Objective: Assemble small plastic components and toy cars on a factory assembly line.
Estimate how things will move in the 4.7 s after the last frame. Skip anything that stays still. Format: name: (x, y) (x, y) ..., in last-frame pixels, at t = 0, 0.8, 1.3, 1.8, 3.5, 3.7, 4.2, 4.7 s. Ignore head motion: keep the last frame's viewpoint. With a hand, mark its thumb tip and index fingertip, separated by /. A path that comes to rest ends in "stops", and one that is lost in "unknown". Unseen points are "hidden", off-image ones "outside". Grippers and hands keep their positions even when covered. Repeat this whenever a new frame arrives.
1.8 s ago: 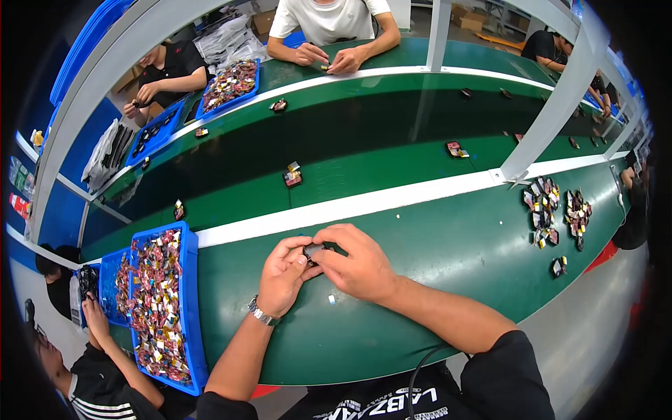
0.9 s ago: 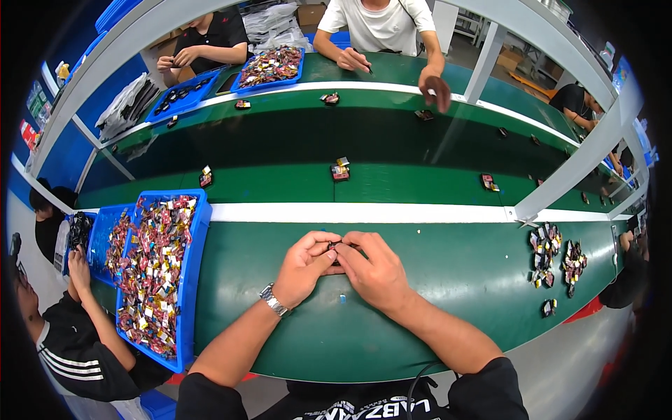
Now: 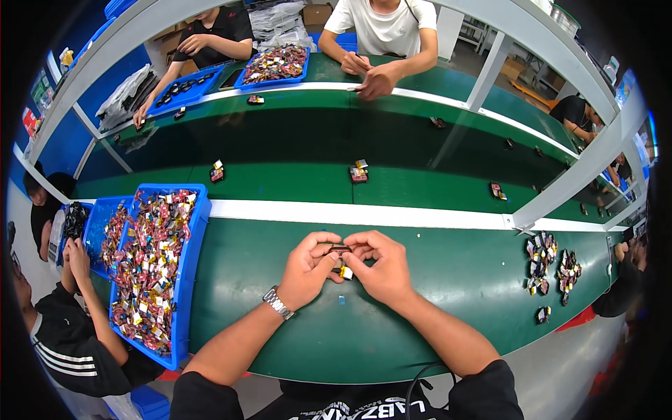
small black plastic shell with red circuit board: (341, 258) (434, 177) stops
small black plastic shell with red circuit board: (359, 172) (372, 170) (359, 196) (336, 265) (351, 254) stops
left hand: (336, 256)/(341, 243) (358, 293)/(361, 287) (325, 241)/(326, 236) (334, 251)/(347, 246) (329, 257)/(336, 242) (327, 256)/(334, 242) stops
right hand: (345, 254)/(347, 241) (364, 180)/(383, 162) (365, 208)/(370, 186) (357, 269)/(343, 247) (343, 265)/(345, 261) (342, 267)/(341, 261) (339, 268)/(336, 258) (340, 267)/(337, 258)

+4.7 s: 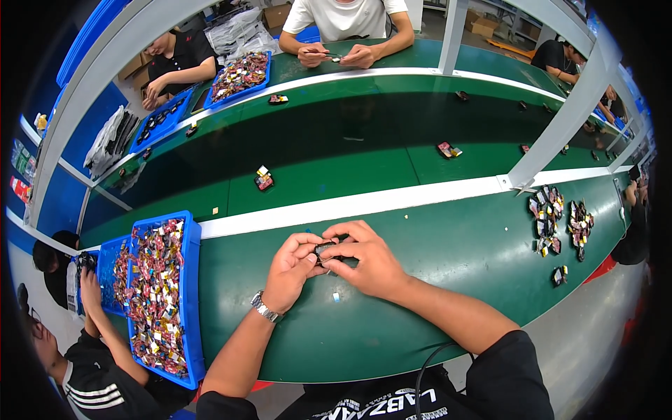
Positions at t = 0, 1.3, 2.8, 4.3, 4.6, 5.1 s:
right hand: (330, 265)/(324, 256) (329, 263)/(323, 254) (330, 261)/(324, 253) (332, 261)/(326, 254) (329, 264)/(321, 255) (335, 251)/(330, 244)

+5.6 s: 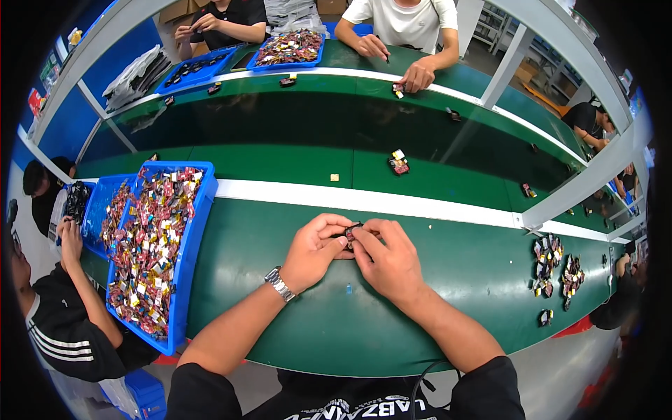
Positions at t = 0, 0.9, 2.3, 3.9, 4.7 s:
small black plastic shell with red circuit board: (350, 236) (349, 262) (560, 214) stops
small black plastic shell with red circuit board: (399, 163) (399, 163) (382, 221) (373, 247) (374, 247)
left hand: (345, 240)/(350, 223) (344, 230)/(348, 218) (336, 206)/(350, 214) (357, 238)/(365, 215) (351, 230)/(361, 219)
right hand: (360, 245)/(358, 234) (357, 238)/(355, 231) (389, 223)/(392, 189) (367, 238)/(365, 235) (362, 244)/(361, 236)

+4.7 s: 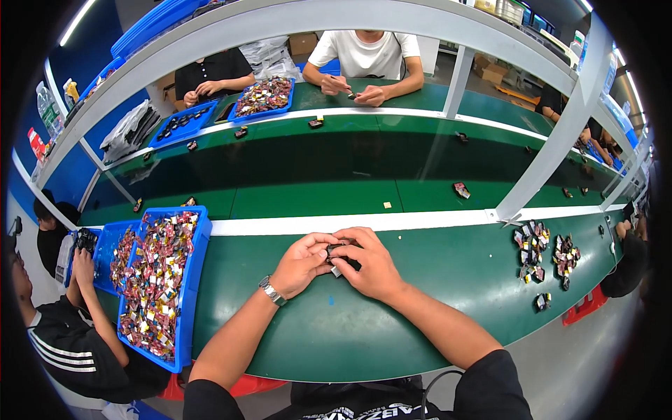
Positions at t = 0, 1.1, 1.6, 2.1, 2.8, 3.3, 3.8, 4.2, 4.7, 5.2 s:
small black plastic shell with red circuit board: (336, 256) (337, 252) (336, 251) (338, 251) (331, 248) (331, 249) (332, 247) (374, 198) stops
small black plastic shell with red circuit board: (190, 203) (190, 203) (190, 203) (190, 203) (190, 203) (190, 203) (190, 203) (190, 203) (242, 201) (297, 250)
left hand: (326, 250)/(335, 240) (323, 250)/(329, 238) (322, 249)/(328, 237) (320, 250)/(326, 239) (326, 247)/(332, 235) (328, 246)/(334, 236) (325, 244)/(330, 232) (298, 224)/(291, 204) (251, 202)/(247, 187) (313, 233)/(312, 228)
right hand: (338, 261)/(336, 254) (337, 260)/(333, 249) (335, 259)/(330, 248) (334, 260)/(330, 251) (340, 254)/(336, 245) (340, 251)/(338, 246) (332, 257)/(332, 240) (370, 204)/(372, 190) (350, 262)/(317, 241) (345, 262)/(330, 232)

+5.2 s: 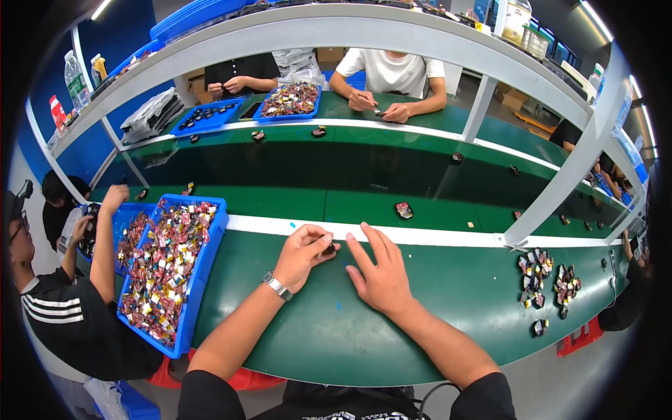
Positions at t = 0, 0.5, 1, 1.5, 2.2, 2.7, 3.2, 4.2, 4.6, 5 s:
small black plastic shell with red circuit board: (329, 248) (321, 243) (318, 235) (317, 224) (336, 231) (342, 232) (345, 232) (359, 238) (365, 241) (371, 243)
left hand: (329, 238)/(328, 234) (340, 262)/(351, 255) (339, 264)/(350, 257) (331, 257)/(336, 244) (343, 276)/(357, 257) (342, 276)/(360, 261) (340, 277)/(352, 258) (341, 288)/(350, 285) (337, 268)/(338, 248) (335, 250)/(342, 253)
right hand: (356, 270)/(347, 238) (352, 275)/(334, 269) (352, 275)/(332, 267) (359, 268)/(339, 257) (370, 263)/(346, 250) (369, 264)/(344, 252) (368, 266)/(340, 254) (335, 287)/(334, 272) (356, 272)/(351, 241) (351, 267)/(353, 246)

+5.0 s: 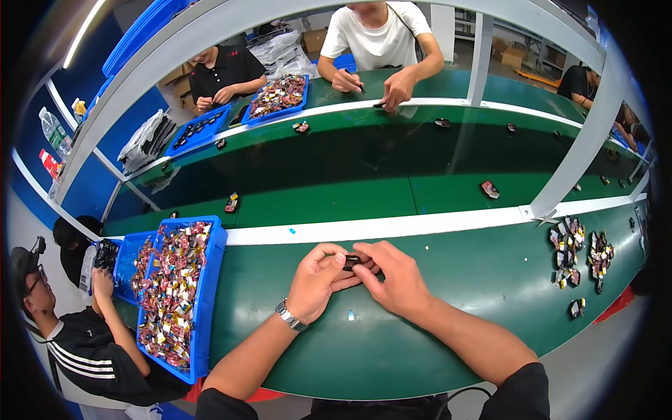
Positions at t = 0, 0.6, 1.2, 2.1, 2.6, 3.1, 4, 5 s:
left hand: (339, 253)/(348, 255) (347, 261)/(357, 248) (347, 257)/(359, 247) (348, 258)/(358, 248) (329, 249)/(334, 241) (340, 258)/(343, 245) (346, 260)/(355, 253) (353, 272)/(354, 261)
right hand: (359, 270)/(357, 246) (364, 268)/(357, 255) (367, 266)/(367, 262) (366, 265)/(361, 255) (352, 264)/(354, 256) (353, 273)/(352, 263) (365, 277)/(366, 267) (362, 271)/(360, 264)

